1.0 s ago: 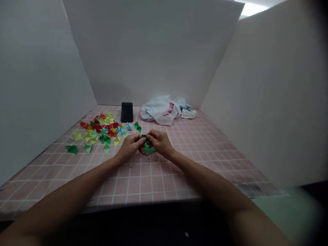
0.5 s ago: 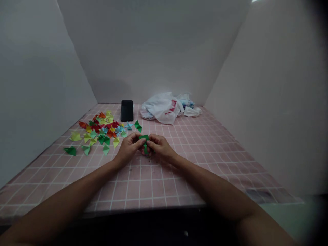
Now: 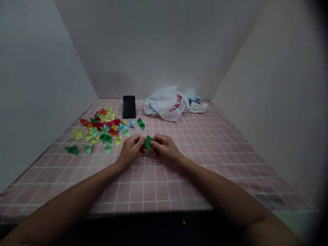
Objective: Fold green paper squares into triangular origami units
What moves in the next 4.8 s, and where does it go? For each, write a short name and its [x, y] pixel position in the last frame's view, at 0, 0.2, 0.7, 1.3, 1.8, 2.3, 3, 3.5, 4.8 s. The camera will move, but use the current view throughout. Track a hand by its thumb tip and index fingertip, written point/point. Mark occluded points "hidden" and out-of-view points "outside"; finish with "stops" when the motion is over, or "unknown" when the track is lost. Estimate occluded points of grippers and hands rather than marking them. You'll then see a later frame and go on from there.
folded green origami paper: [148, 143] [148, 143] [150, 142] [151, 141] stops
left hand: [150, 138]/[146, 145] [153, 142]/[148, 146] [151, 141]/[148, 147] [150, 144]/[147, 152] [150, 142]/[147, 148] [151, 143]/[146, 139] [152, 146]/[150, 140] [151, 144]/[150, 140] [148, 139]/[147, 140]
right hand: [148, 142]/[152, 146] [149, 142]/[152, 148] [150, 143]/[153, 149] [150, 144]/[153, 148] [153, 141]/[158, 150] [156, 136]/[157, 148] [157, 134]/[156, 146] [156, 136]/[156, 147] [152, 144]/[151, 143]

